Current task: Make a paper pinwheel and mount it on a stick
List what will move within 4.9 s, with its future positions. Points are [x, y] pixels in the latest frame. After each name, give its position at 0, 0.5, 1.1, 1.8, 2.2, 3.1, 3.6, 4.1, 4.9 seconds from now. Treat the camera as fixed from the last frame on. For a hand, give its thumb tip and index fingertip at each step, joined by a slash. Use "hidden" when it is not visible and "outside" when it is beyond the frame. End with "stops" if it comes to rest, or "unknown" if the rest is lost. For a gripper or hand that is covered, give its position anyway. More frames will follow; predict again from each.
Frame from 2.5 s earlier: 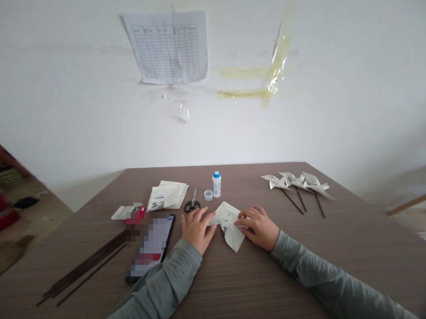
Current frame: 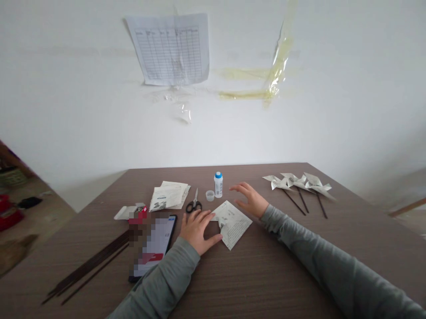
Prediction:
white glue bottle with blue top: [218, 185] [219, 185] [234, 186] [244, 191] [250, 193] [239, 202] [234, 207] [234, 206] [241, 198]
left hand: [217, 234]/[215, 215] [214, 234]/[212, 217] [213, 234]/[213, 217] [214, 234]/[216, 221] stops
right hand: [235, 202]/[225, 192] [228, 192]/[213, 186] [239, 190]/[227, 186] [250, 198]/[237, 193] [256, 195]/[243, 191] [228, 208]/[233, 209] [227, 215]/[232, 215] [227, 215]/[232, 215] [229, 205]/[232, 208]

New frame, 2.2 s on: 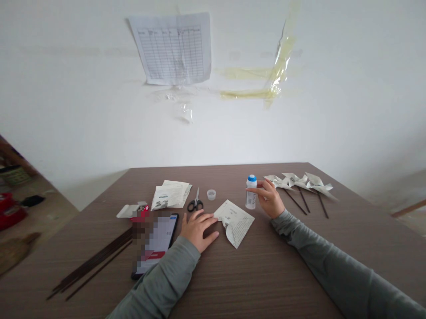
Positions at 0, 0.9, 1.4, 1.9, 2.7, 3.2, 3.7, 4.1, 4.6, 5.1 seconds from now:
white glue bottle with blue top: [251, 192] [240, 201] [235, 206] [235, 205] [242, 197] [246, 202] [222, 201] [223, 202] [226, 195] [227, 192]
left hand: [214, 232]/[218, 220] [224, 228]/[220, 221] [224, 230]/[220, 221] [224, 230]/[219, 220] [223, 231]/[220, 221] stops
right hand: [257, 194]/[244, 190] [230, 207]/[234, 208] [228, 214]/[233, 214] [228, 213]/[233, 214] [230, 204]/[233, 206] [240, 201]/[236, 190] [232, 203]/[223, 195] [222, 202]/[218, 201] [224, 200]/[222, 189] unknown

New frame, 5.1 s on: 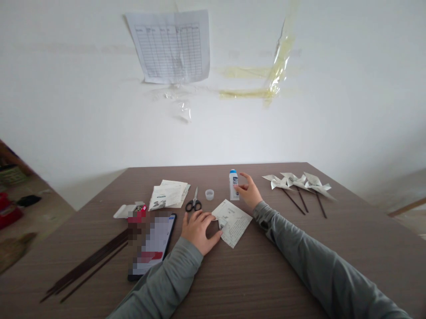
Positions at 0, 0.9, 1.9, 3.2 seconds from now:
white glue bottle with blue top: [225, 192] [227, 187] [220, 185] [220, 185]
left hand: [218, 232]/[216, 220] [211, 231]/[212, 220] [209, 229]/[211, 218] [213, 234]/[216, 218]

